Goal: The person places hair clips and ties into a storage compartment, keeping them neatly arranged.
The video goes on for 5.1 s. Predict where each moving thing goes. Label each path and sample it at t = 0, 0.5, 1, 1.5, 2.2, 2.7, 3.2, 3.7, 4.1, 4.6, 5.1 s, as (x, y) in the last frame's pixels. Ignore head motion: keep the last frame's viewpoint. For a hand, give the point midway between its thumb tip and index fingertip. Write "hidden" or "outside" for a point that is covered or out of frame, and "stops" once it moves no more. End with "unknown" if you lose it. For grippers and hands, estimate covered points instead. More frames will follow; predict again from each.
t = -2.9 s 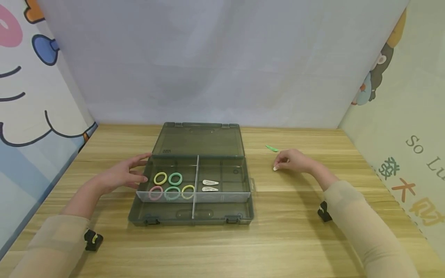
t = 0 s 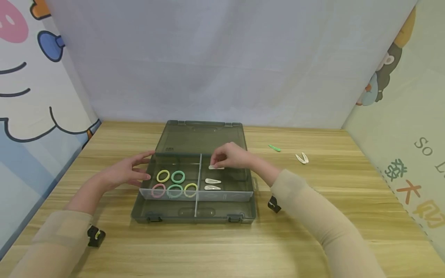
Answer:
right hand: (211, 165) (209, 172) (208, 172) (208, 172) (221, 162) (238, 154) (255, 147) (263, 142) (266, 143) (266, 145) (265, 147)

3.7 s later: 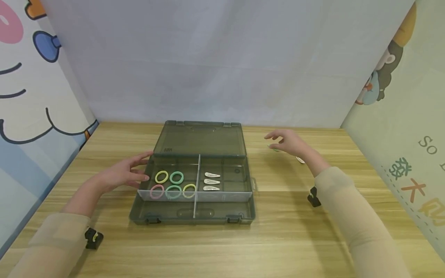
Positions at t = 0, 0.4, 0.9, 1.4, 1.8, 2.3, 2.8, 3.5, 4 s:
green snap hair clip: (276, 150) (276, 150) (276, 150) (271, 147) (272, 149) (271, 148) (269, 146) (256, 151) (243, 163)
right hand: (262, 142) (265, 142) (265, 145) (264, 147) (264, 148) (263, 146) (258, 143) (247, 150) (234, 161)

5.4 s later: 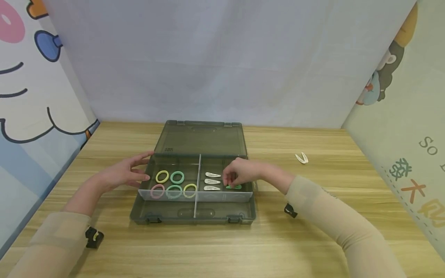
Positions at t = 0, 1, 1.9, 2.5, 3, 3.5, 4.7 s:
right hand: (226, 184) (229, 179) (261, 156) (286, 147) (292, 151) (289, 154) (284, 156)

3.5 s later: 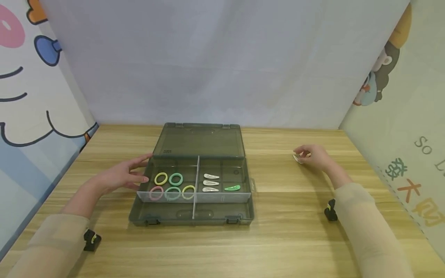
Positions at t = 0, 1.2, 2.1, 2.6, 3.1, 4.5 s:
white snap hair clip: (297, 159) (294, 159) (278, 147) (258, 151) (240, 161) (231, 182)
right hand: (290, 155) (285, 157) (269, 147) (251, 151) (235, 160) (225, 180)

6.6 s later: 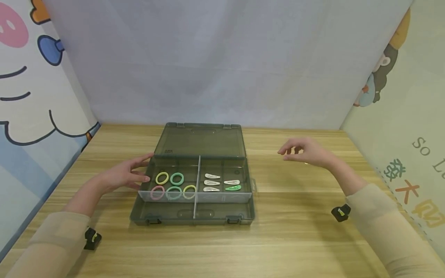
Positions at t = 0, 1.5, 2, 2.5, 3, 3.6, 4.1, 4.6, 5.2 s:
white snap hair clip: hidden (303, 158) (303, 158) (302, 158) (299, 150) (289, 146) (270, 147) (249, 154) (234, 166)
right hand: (275, 156) (296, 154) (292, 155) (292, 154) (289, 150) (280, 146) (264, 148) (245, 155) (230, 166)

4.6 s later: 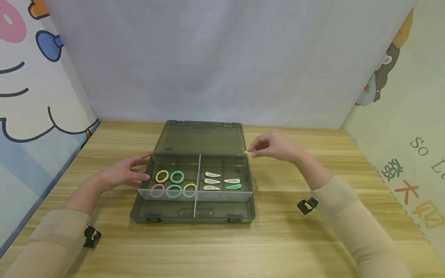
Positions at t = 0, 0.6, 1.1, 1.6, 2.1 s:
white snap hair clip: (250, 153) (234, 165) (231, 173) stops
right hand: (246, 154) (230, 164) (227, 172) stops

